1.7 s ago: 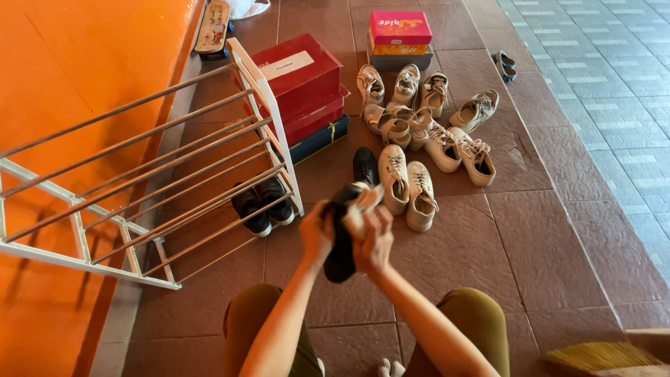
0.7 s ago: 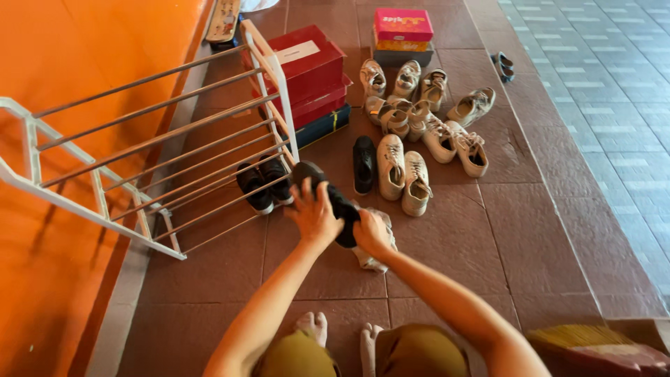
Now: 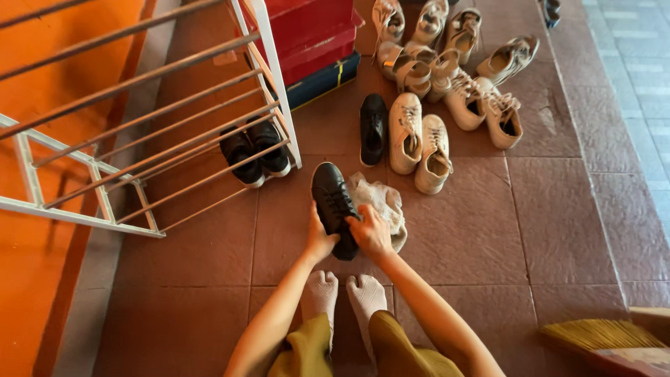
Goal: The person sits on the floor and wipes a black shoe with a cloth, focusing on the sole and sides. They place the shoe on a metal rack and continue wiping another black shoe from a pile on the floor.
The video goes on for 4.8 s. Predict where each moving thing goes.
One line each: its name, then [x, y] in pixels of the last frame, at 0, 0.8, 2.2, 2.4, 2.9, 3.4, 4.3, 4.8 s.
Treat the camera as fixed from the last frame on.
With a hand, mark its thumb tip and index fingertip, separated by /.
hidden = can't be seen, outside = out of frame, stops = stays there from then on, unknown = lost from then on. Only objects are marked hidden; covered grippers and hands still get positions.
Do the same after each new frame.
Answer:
black sneaker with white sole: [335, 208] [346, 209] [343, 213] [344, 214] [346, 215] [346, 216] [346, 212] [348, 211]
left hand: [339, 235]/[316, 199] [331, 234]/[330, 198] [339, 215]/[339, 211] [339, 215]/[337, 210] [339, 225]/[333, 216] [333, 225]/[329, 219] [339, 227]/[336, 219] [337, 224]/[338, 223]
right hand: [351, 225]/[349, 220] [348, 222]/[351, 220] [355, 219]/[352, 213] [354, 216]/[354, 213] [355, 211]/[354, 210] [359, 213]/[362, 209] [353, 236]/[355, 227] [357, 221]/[359, 218]

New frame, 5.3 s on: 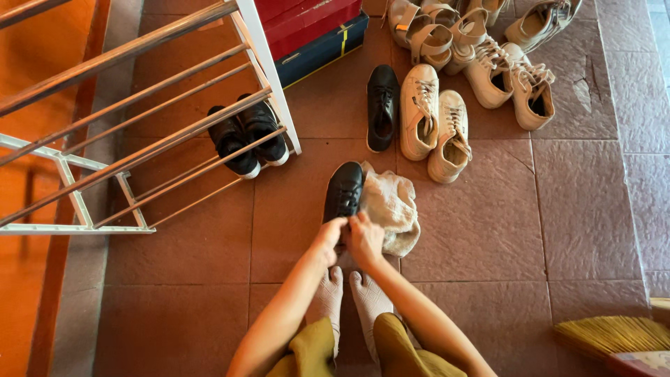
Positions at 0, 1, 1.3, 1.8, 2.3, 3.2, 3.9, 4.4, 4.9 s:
black sneaker with white sole: [342, 204] [342, 200] [345, 204] [347, 202] [339, 199] [336, 207] [340, 195] [324, 186] [338, 183]
off-white wiping cloth: [390, 209] [353, 193] [387, 177] [374, 199] [374, 180] [371, 180] [360, 187] [354, 243] [422, 231]
left hand: [341, 218]/[347, 226] [332, 213]/[338, 208] [342, 223]/[343, 222] [338, 217]/[342, 210] [339, 210]/[345, 211] [351, 223]/[345, 229] [360, 210]/[350, 215] [350, 216]/[339, 214] [368, 227]/[352, 222]
right hand: [346, 225]/[350, 223] [355, 218]/[349, 200] [385, 183]/[393, 159] [376, 211]/[378, 189] [374, 211]/[372, 196] [374, 203]/[373, 181] [359, 208]/[362, 187] [357, 242]/[364, 224] [399, 232]/[413, 207]

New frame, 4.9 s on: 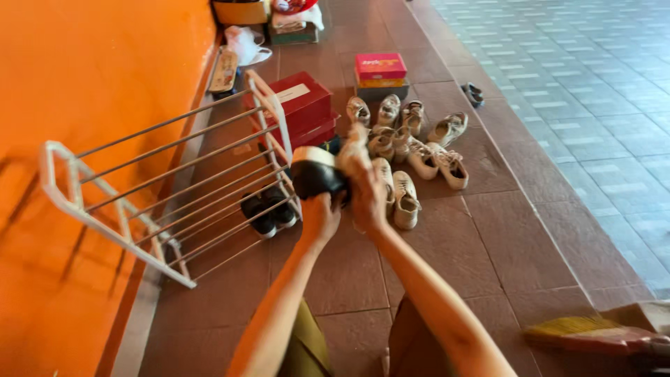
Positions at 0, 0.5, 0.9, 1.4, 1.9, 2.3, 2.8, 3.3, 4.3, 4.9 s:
black sneaker with white sole: [322, 174] [326, 194] [326, 196] [325, 200] [321, 190] [325, 190] [323, 203] [321, 201] [312, 198] [325, 200]
off-white wiping cloth: [354, 157] [366, 169] [365, 178] [363, 174] [319, 191] [316, 195] [348, 185] [345, 189] [335, 182] [338, 177]
left hand: [342, 195]/[334, 198] [340, 204]/[331, 226] [339, 205]/[333, 225] [340, 205]/[337, 223] [311, 194]/[322, 196] [309, 194]/[320, 192] [327, 198]/[336, 200] [333, 204]/[337, 203] [337, 208]/[334, 210] [348, 214]/[338, 224]
right hand: [354, 182]/[353, 160] [366, 178]/[368, 163] [365, 177]/[369, 161] [364, 179]/[367, 164] [329, 213]/[324, 194] [323, 211]/[321, 194] [345, 186]/[352, 172] [343, 189]/[352, 177] [338, 190]/[342, 176] [339, 191]/[342, 173]

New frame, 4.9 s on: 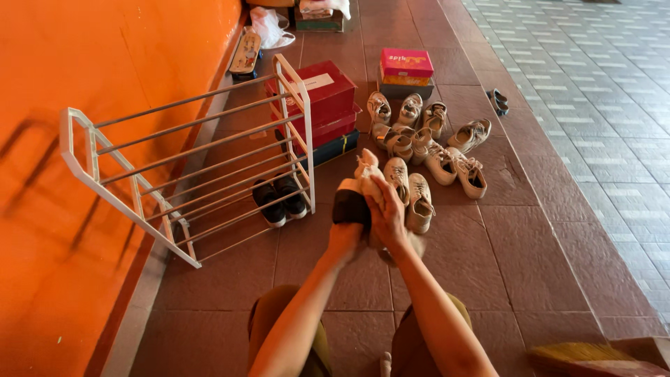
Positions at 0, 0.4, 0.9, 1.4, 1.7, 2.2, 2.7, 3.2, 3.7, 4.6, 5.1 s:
black sneaker with white sole: [352, 203] [346, 199] [343, 197] [352, 201] [371, 200] [380, 197] [386, 194] [380, 195] [344, 175] [380, 210] [339, 187]
off-white wiping cloth: [371, 182] [374, 184] [390, 178] [396, 196] [423, 187] [423, 188] [420, 191] [413, 190] [350, 200] [407, 185] [351, 204]
left hand: [374, 221]/[361, 229] [364, 223]/[355, 230] [355, 208]/[352, 223] [346, 204]/[359, 207] [352, 206]/[365, 205] [351, 210]/[368, 210] [384, 222]/[382, 229] [372, 212]/[368, 230] [338, 198]/[344, 208] [370, 218]/[372, 232] [343, 206]/[355, 203]
right hand: [370, 196]/[376, 179] [373, 196]/[379, 179] [387, 189]/[398, 173] [395, 192]/[412, 187] [420, 186]/[432, 182] [405, 186]/[433, 186] [397, 181]/[438, 179] [391, 183]/[433, 173] [366, 205]/[364, 185] [405, 183]/[409, 168] [357, 223]/[360, 204]

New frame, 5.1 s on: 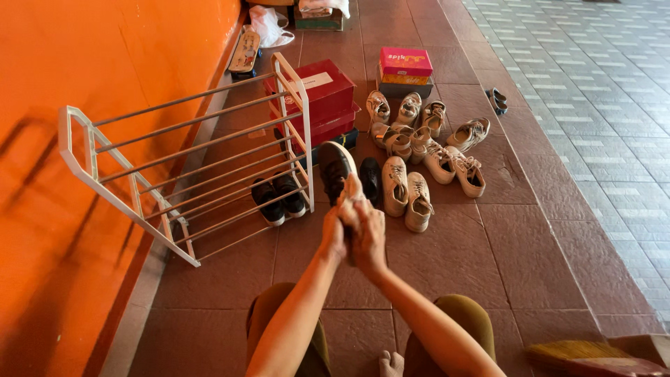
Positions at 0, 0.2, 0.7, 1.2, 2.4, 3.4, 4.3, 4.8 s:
black sneaker with white sole: [338, 183] [357, 187] [351, 184] [334, 184] [340, 204] [354, 201] [372, 203] [372, 208]
off-white wiping cloth: [351, 200] [372, 201] [373, 202] [365, 199] [345, 200] [361, 197] [418, 197] [418, 187]
left hand: [342, 202]/[354, 200] [351, 201]/[366, 202] [344, 199]/[355, 202] [328, 193]/[344, 194] [327, 197]/[345, 188] [316, 199]/[346, 191] [331, 201]/[361, 200] [342, 201]/[334, 201]
right hand: [356, 219]/[360, 200] [368, 207]/[377, 187] [373, 202]/[384, 188] [348, 218]/[377, 190] [345, 219]/[353, 199] [366, 218]/[375, 201] [424, 193]/[410, 187] [410, 187]/[410, 180]

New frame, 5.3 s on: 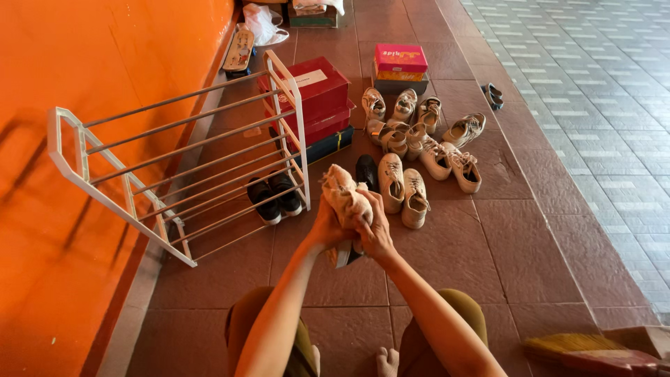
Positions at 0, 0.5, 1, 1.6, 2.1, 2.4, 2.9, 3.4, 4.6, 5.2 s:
black sneaker with white sole: [341, 220] [347, 225] [347, 225] [340, 224] [332, 238] [336, 240] [345, 237] [339, 235] [336, 209] [333, 208]
off-white wiping cloth: [347, 197] [356, 198] [365, 210] [364, 184] [341, 197] [342, 206] [367, 209] [349, 204] [348, 207] [343, 209]
left hand: [364, 233]/[338, 185] [361, 231]/[337, 183] [357, 233]/[335, 186] [356, 218]/[331, 183] [354, 233]/[337, 203] [360, 231]/[347, 205] [367, 251]/[350, 202] [361, 228]/[342, 194] [329, 198]/[317, 201] [306, 197]/[297, 198]
right hand: [358, 213]/[363, 188] [374, 207]/[369, 195] [369, 206]/[364, 198] [382, 192]/[378, 188] [346, 216]/[351, 196] [344, 217]/[349, 197] [374, 193]/[370, 190] [361, 200]/[363, 187] [346, 222]/[346, 206] [340, 223]/[341, 208]

